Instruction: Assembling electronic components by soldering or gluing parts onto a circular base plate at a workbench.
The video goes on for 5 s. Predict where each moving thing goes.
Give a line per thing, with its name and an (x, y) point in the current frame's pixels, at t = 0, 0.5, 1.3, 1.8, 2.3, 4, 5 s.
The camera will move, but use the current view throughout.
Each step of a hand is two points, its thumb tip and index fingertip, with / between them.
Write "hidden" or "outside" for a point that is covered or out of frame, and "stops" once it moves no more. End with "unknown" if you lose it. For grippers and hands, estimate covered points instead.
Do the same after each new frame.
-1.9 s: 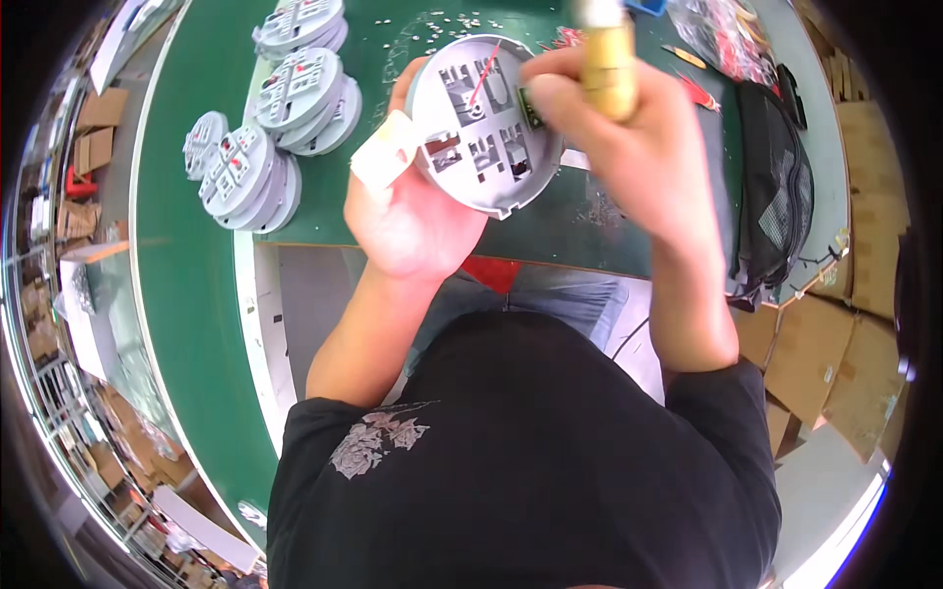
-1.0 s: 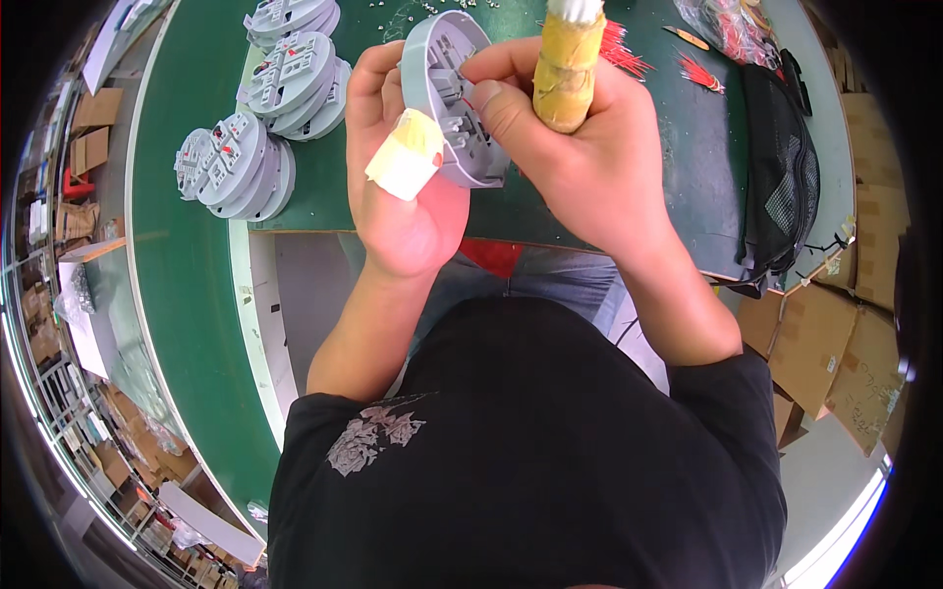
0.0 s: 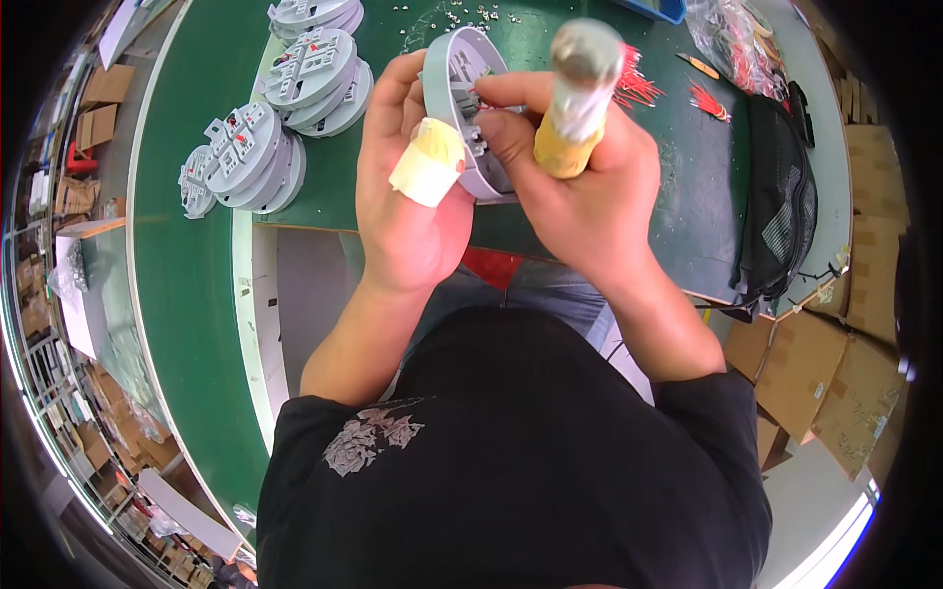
round grey plastic base plate: (469, 112) (477, 153) (443, 177) (440, 199) (161, 291) (187, 390) (187, 390)
round grey plastic base plate: (196, 181) (196, 181) (196, 181) (196, 181) (196, 181) (497, 134) (488, 167)
yellow tape-wrapped screwdriver: (569, 130) (576, 100) (525, 136) (511, 141) (637, 100) (664, 93) (589, 108)
short red wire: hidden hidden hidden hidden hidden (563, 99) (540, 123)
left hand: (437, 135)/(438, 47) (445, 153)/(461, 87) (399, 162)/(413, 110) (394, 193)/(397, 143) (143, 294)/(139, 275) (485, 126)/(466, 48) (558, 138)/(564, 68)
right hand: (491, 114)/(496, 92) (498, 144)/(500, 120) (455, 166)/(463, 150) (448, 181)/(451, 168) (623, 129)/(631, 120) (598, 116)/(589, 102) (569, 140)/(589, 103)

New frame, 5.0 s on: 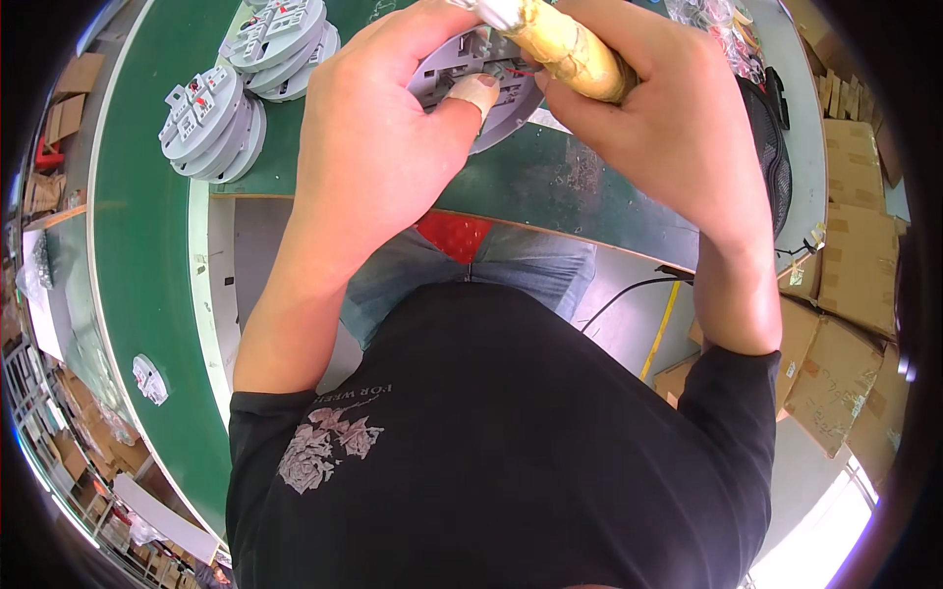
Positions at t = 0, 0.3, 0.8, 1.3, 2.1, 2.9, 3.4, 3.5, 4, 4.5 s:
round grey plastic base plate: (479, 85) (501, 94) (466, 84) (474, 18) (476, 98) (476, 98) (469, 102) (474, 100) (486, 92) (474, 93)
yellow tape-wrapped screwdriver: (578, 56) (577, 25) (521, 164) (717, 34) outside (613, 32) (655, 58) (657, 67) (629, 37) outside
left hand: (549, 74)/outside (522, 93)/(535, 26) (455, 88)/(444, 33) (446, 45)/(439, 8) (473, 126)/(478, 99) (401, 77)/(412, 54) (480, 122)/(468, 45) (487, 137)/(476, 54) (501, 131)/(491, 59) (502, 131)/(482, 53)
right hand: (556, 87)/(577, 51) (547, 52)/(542, 21) (523, 126)/(505, 92) outside outside (749, 31)/outside (767, 32)/(726, 9) (764, 42)/(719, 23) (714, 2)/outside (481, 12)/(478, 28)

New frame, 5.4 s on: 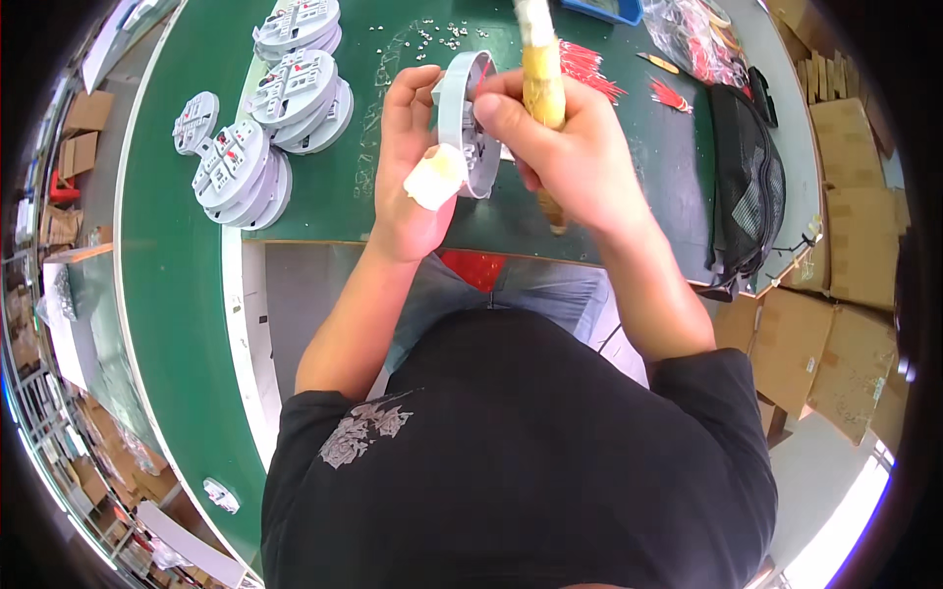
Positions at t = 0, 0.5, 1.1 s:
round grey plastic base plate: (469, 124) (477, 144) (446, 137)
yellow tape-wrapped screwdriver: (544, 103) (579, 134) (535, 130)
short red wire: (483, 71) (506, 112) (457, 101)
left hand: (436, 139)/(438, 69) (441, 172)/(442, 81) (399, 160)/(410, 75)
right hand: (480, 111)/(474, 109) (516, 134)/(521, 115) (466, 145)/(459, 120)

